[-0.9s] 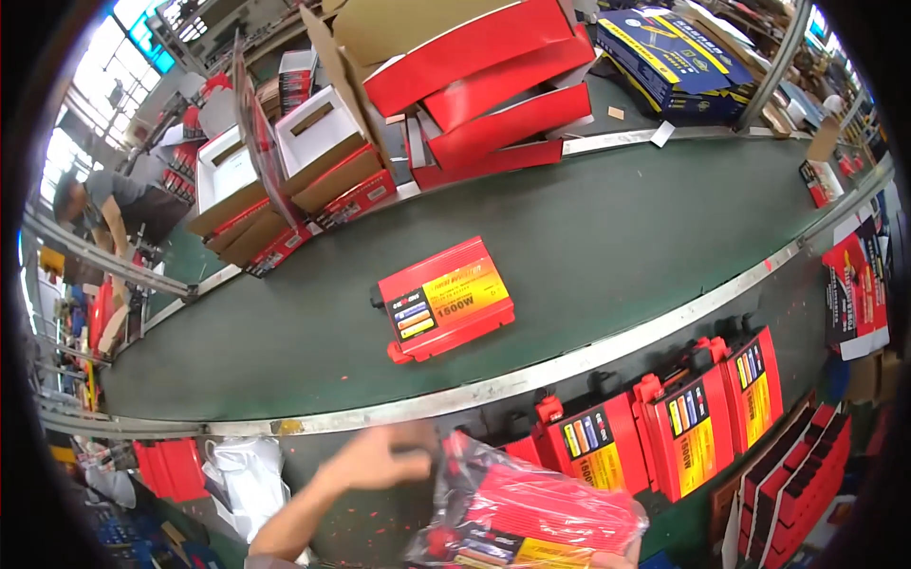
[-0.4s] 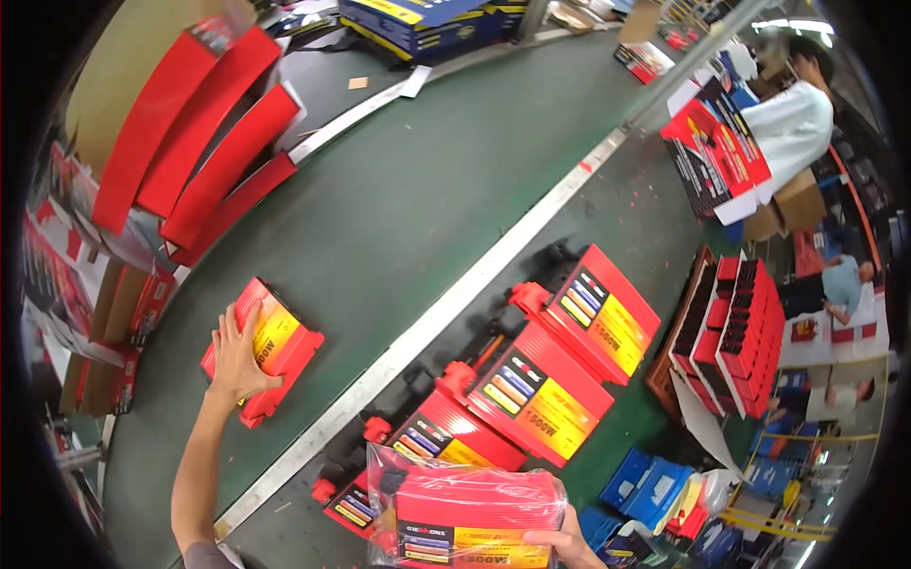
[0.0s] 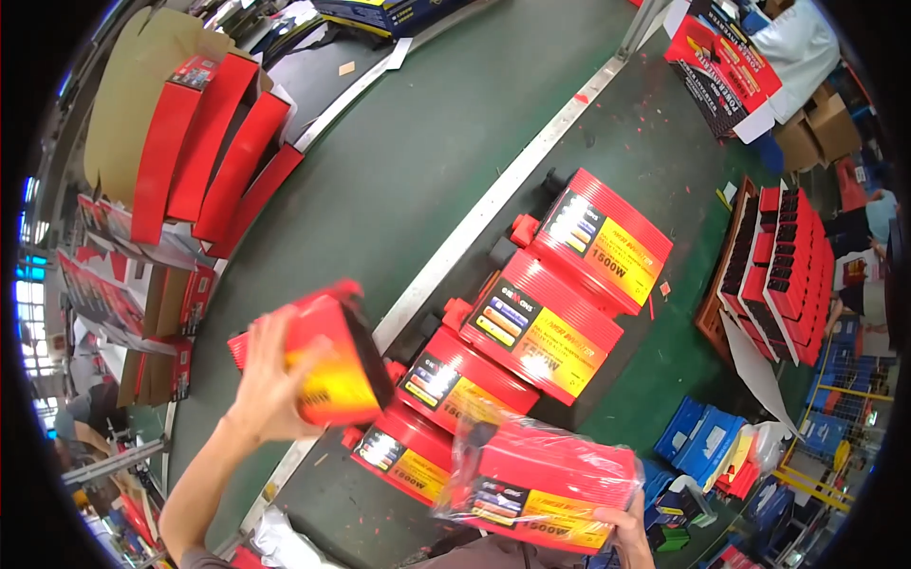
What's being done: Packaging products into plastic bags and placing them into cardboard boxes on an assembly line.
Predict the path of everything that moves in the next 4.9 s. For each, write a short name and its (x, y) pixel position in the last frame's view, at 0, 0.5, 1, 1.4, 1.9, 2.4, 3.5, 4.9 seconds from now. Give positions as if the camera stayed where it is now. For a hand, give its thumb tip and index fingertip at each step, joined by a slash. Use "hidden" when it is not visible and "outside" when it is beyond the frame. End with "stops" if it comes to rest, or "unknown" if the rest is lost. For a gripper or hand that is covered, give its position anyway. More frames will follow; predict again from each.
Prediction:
red power inverter in a clear bag: (544, 486) (593, 477) (574, 446) (557, 419) (535, 383) (505, 408) (426, 211) (404, 159)
red power inverter with yellow label: (319, 361) (465, 422) (455, 394) stops
red cardboard box with white interior: (165, 149) (165, 149) (165, 149) (175, 155) (217, 172) (279, 346) (378, 243) (403, 162)
left hand: (314, 421)/(328, 343) (432, 452)/(516, 450) (385, 390)/(393, 347) (169, 192)/(140, 175) (183, 295)/(177, 261) (288, 414)/(283, 399) (251, 421)/(249, 413) outside
right hand: (597, 515)/(609, 465) (640, 444)/(639, 396) (517, 392)/(503, 337) (450, 306)/(446, 241) (487, 329)/(478, 246) (444, 421)/(442, 365) (286, 288)/(287, 268) outside

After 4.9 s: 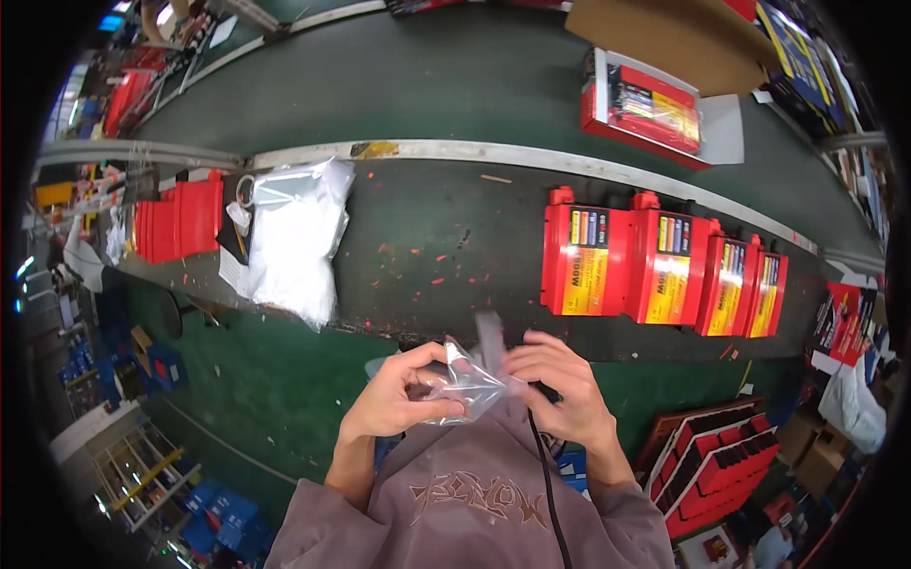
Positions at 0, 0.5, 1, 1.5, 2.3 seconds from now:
clear plastic bag: (467, 378) (481, 368) (512, 350) (552, 353) (609, 340)
left hand: (458, 409)/(458, 368) (471, 370)/(462, 347) (476, 322)/(453, 311) (487, 361)/(470, 373) (633, 223)/(607, 180)
right hand: (509, 398)/(513, 365) (556, 387)/(555, 385) (545, 381)/(571, 388) (617, 347)/(626, 362) (660, 380)/(651, 378)

